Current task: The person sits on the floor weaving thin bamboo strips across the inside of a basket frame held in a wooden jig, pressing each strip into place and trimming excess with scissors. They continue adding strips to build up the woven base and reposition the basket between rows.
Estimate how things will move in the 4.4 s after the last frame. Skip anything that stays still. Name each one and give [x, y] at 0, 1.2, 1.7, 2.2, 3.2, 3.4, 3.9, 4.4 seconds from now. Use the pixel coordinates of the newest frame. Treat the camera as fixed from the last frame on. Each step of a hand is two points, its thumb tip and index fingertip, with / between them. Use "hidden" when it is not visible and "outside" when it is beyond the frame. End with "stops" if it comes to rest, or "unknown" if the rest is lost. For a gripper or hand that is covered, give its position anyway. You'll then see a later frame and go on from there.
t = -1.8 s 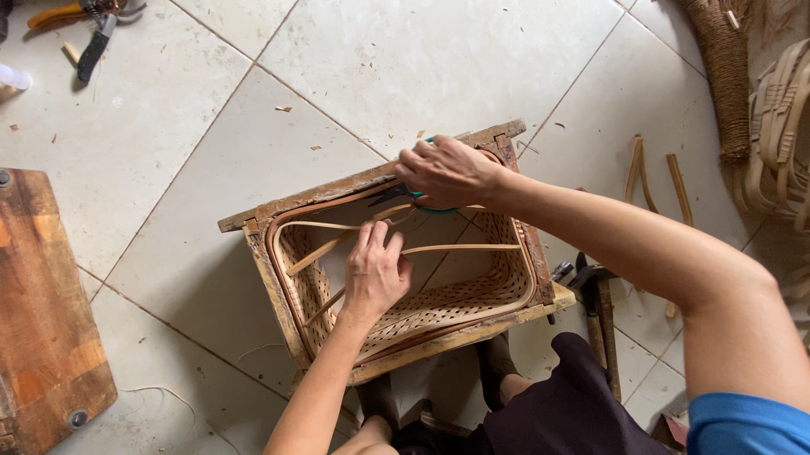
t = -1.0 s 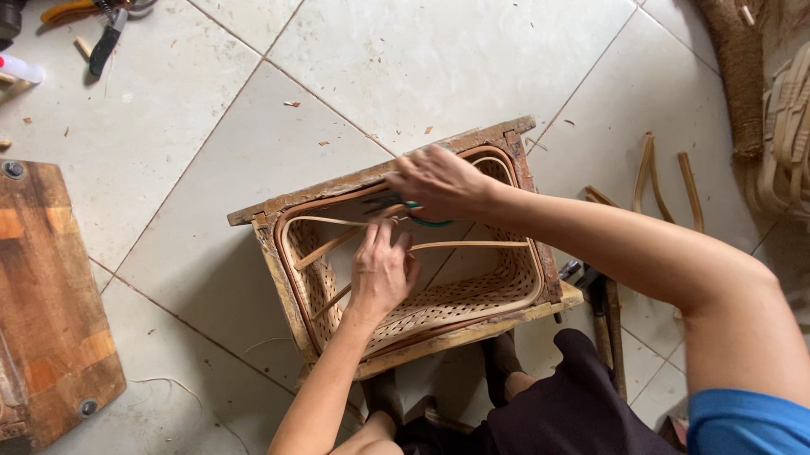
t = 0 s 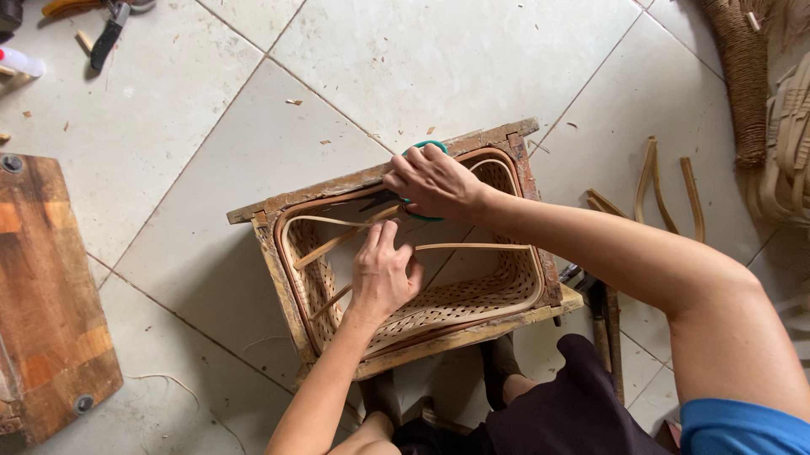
green-handled scissors: [402, 193] [385, 198] [372, 203] [496, 226] [590, 208] [600, 203] stops
long wooden-handled knife: [597, 318] [597, 318] [597, 318] [597, 318] [597, 318] [597, 318] [594, 304] [589, 361]
left hand: [413, 263]/[400, 260] [414, 264]/[404, 257] [410, 266]/[402, 263] [408, 267]/[421, 241] [430, 337]/[432, 315] [431, 332]/[433, 312] [446, 324]/[444, 307] [454, 319]/[448, 303]
right hand: [407, 206]/[397, 171] [379, 190]/[381, 175] [366, 193]/[379, 184] [503, 237]/[508, 220] [583, 220]/[593, 200] [581, 221]/[586, 211] [568, 313]/[584, 289] [570, 350]/[580, 340]

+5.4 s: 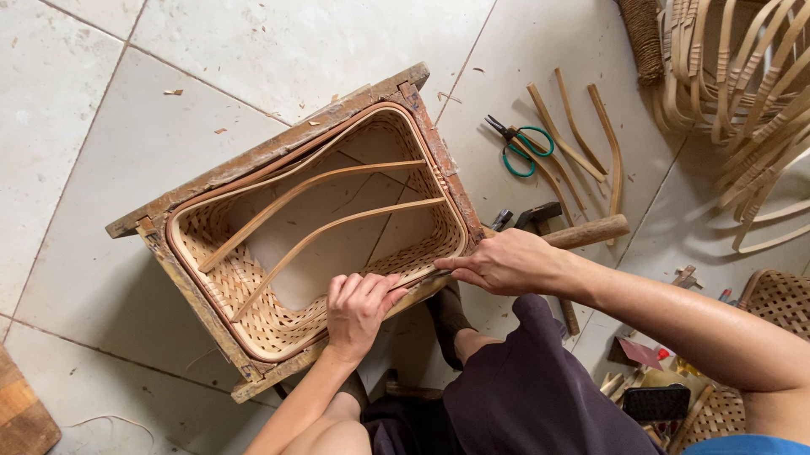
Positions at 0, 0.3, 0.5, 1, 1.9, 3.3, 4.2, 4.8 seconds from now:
long wooden-handled knife: [525, 249] [527, 252] [527, 254] [520, 248] [520, 268] [498, 297] [397, 333] [359, 338]
left hand: [404, 290]/[393, 278] [402, 291]/[393, 279] [403, 290]/[392, 278] [403, 291]/[393, 279] [405, 290]/[396, 278] [406, 290]/[395, 276] [302, 373]/[289, 343] [309, 362]/[299, 336]
right hand: [455, 276]/[436, 259] [455, 280]/[431, 259] [453, 283]/[432, 259] [451, 281]/[435, 260] [446, 290]/[434, 261] [448, 301]/[427, 271] [352, 345]/[324, 325] [330, 349]/[324, 327]

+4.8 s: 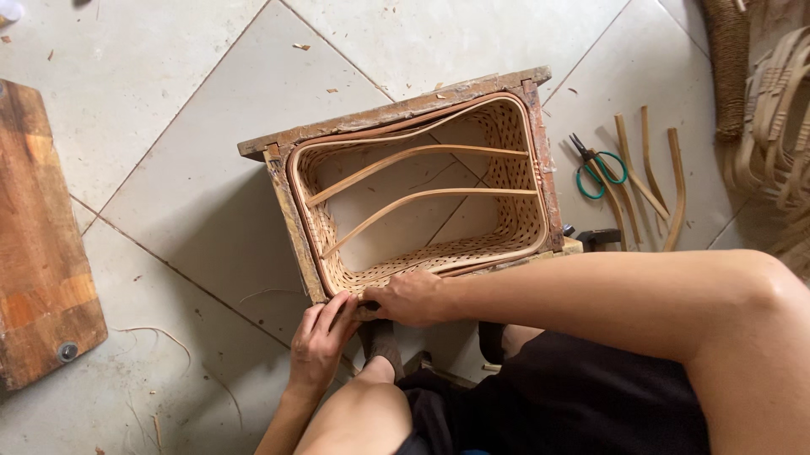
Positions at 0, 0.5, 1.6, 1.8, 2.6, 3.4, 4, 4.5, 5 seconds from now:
long wooden-handled knife: [424, 303] [431, 354] [440, 336] [436, 334] [441, 304] [621, 23] [600, 24] [600, 3] outside
left hand: [352, 324]/[352, 295] [356, 315]/[359, 286] [347, 315]/[351, 286] [337, 314]/[349, 285] [343, 315]/[345, 286] [380, 144]/[377, 136] [386, 147]/[378, 143] [385, 148]/[378, 141] [302, 140]/[297, 139]
right hand: [375, 316]/[370, 295] [388, 321]/[375, 284] [375, 315]/[366, 280] [379, 313]/[362, 277] [371, 303]/[373, 289] [496, 101]/[493, 97] [477, 110]/[493, 101] [463, 116]/[496, 106] [474, 83]/[499, 74]

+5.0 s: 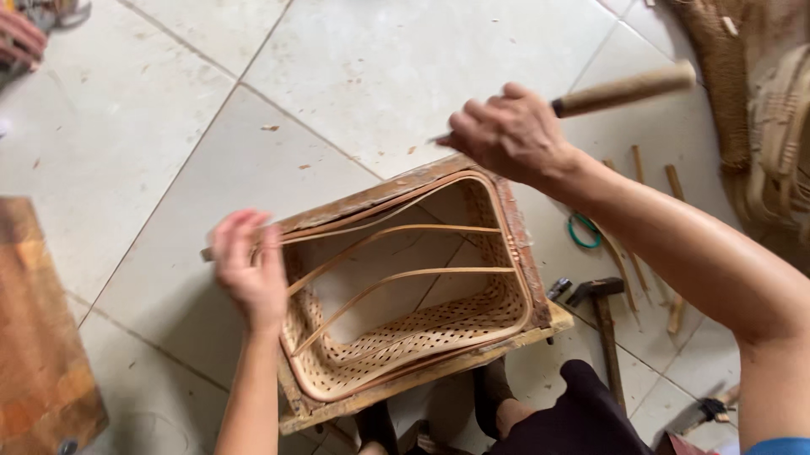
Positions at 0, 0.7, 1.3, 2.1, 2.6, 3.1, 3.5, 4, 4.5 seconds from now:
long wooden-handled knife: [557, 109] [555, 183] [536, 248] stops
bent bamboo strip: [611, 168] [611, 168] [631, 219] [477, 283] [478, 272] [475, 263] [470, 263] [466, 260] [473, 262]
left hand: [274, 226]/[269, 225] [371, 302]/[365, 285] [435, 378]/[426, 340] [439, 375]/[438, 343] [417, 288]/[420, 279] [395, 203]/[393, 196] [395, 201]/[394, 193] [394, 199]/[393, 191] [396, 301]/[390, 280]
right hand: [443, 151]/[470, 138] [519, 146]/[523, 160] [587, 173]/[595, 164] [442, 187]/[438, 191] [433, 192]/[440, 203] [433, 199]/[439, 208] [429, 207]/[432, 209] [425, 212]/[426, 208] [489, 167]/[498, 158]

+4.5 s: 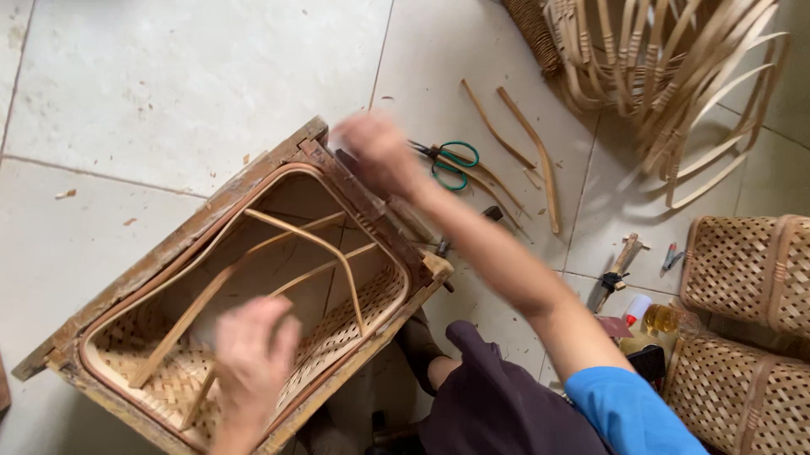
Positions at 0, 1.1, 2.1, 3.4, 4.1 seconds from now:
bent bamboo strip: [495, 130] [317, 284] [332, 270] [299, 278] [299, 278]
bent bamboo strip: [495, 181] [495, 181] [495, 181] [495, 181] [508, 167]
left hand: [295, 317]/[281, 299] [357, 378]/[337, 356] [238, 234]/[225, 230] [189, 266]/[176, 264] [340, 402]/[313, 380]
right hand: [330, 150]/[336, 138] [257, 214]/[258, 219] [289, 228]/[291, 230] [254, 214]/[228, 181] [498, 154]/[505, 150]

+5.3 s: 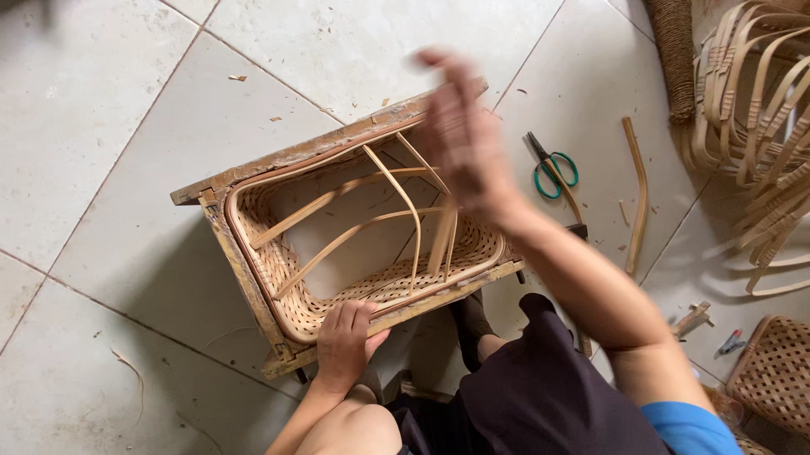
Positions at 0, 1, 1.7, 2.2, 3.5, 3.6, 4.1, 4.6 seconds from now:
bent bamboo strip: [451, 202] [388, 225] [386, 230] [381, 217] stops
bent bamboo strip: [568, 196] [568, 196] [568, 196] hidden [354, 240] [355, 240] [367, 239] [365, 238]
left hand: [386, 334]/[372, 306] [326, 187]/[315, 168] [321, 165]/[314, 158] [250, 194]/[256, 184] [297, 177]/[291, 169] stops
right hand: [450, 102]/[423, 79] [362, 171]/[362, 165] [349, 182]/[350, 177] [502, 135]/[496, 130] [323, 170]/[322, 173] [326, 169]/[325, 172] [327, 191]/[335, 181] [330, 204]/[340, 192]

